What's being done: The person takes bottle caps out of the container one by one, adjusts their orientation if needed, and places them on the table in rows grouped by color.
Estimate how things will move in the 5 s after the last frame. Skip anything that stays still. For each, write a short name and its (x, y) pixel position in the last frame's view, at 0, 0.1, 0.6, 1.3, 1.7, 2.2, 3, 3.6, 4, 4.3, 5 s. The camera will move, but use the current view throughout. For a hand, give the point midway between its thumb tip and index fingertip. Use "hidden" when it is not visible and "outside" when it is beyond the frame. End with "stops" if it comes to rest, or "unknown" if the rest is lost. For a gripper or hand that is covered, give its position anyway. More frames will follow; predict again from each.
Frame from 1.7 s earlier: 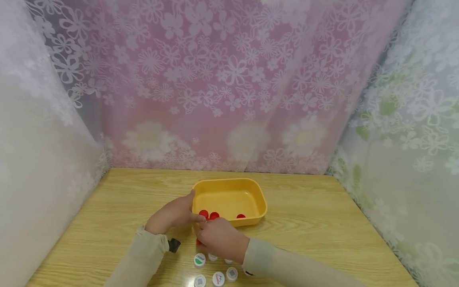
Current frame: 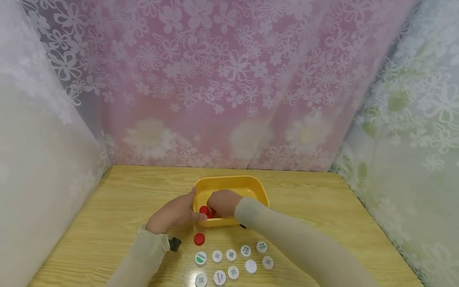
red bottle cap: (213, 213) (214, 213) (217, 214) (217, 212) (216, 211) (218, 209) (215, 239) stops
right hand: (219, 214) (220, 213) (221, 212) (221, 213) (222, 212) (222, 214) (219, 240) (217, 245) (219, 242) (232, 217) (248, 211)

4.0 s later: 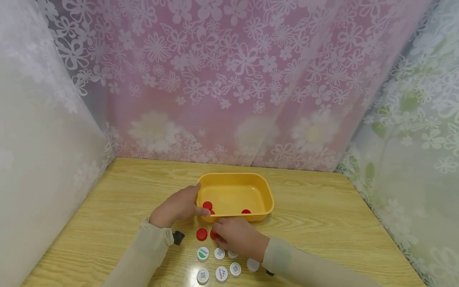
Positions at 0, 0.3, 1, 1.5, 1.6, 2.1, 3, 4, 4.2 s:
right hand: (222, 238) (236, 214) (252, 209) (253, 205) (253, 203) (250, 206) (247, 204) stops

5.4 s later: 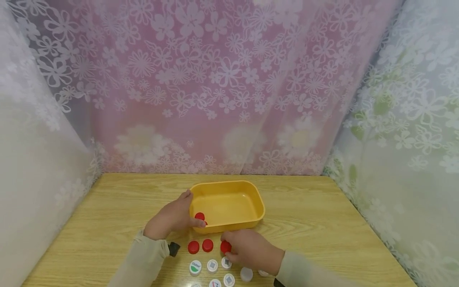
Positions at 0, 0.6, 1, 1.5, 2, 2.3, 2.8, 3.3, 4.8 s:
red bottle cap: (199, 216) (199, 216) (199, 216) (199, 216) (199, 218) (202, 218) (208, 219) hidden (224, 204)
right hand: (229, 250) (226, 247) (226, 247) (223, 210) (207, 221) (204, 221) (215, 217) (214, 217) (229, 209)

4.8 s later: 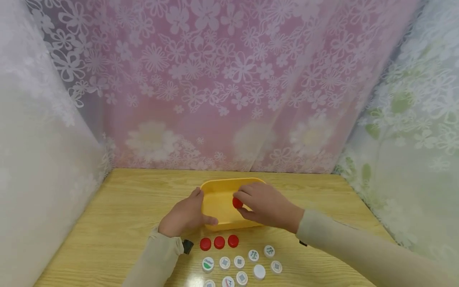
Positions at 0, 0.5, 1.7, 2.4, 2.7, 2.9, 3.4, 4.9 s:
red bottle cap: (237, 203) (253, 235) (249, 237) stops
right hand: (243, 208) (258, 238) (251, 220) (217, 222) (216, 220) stops

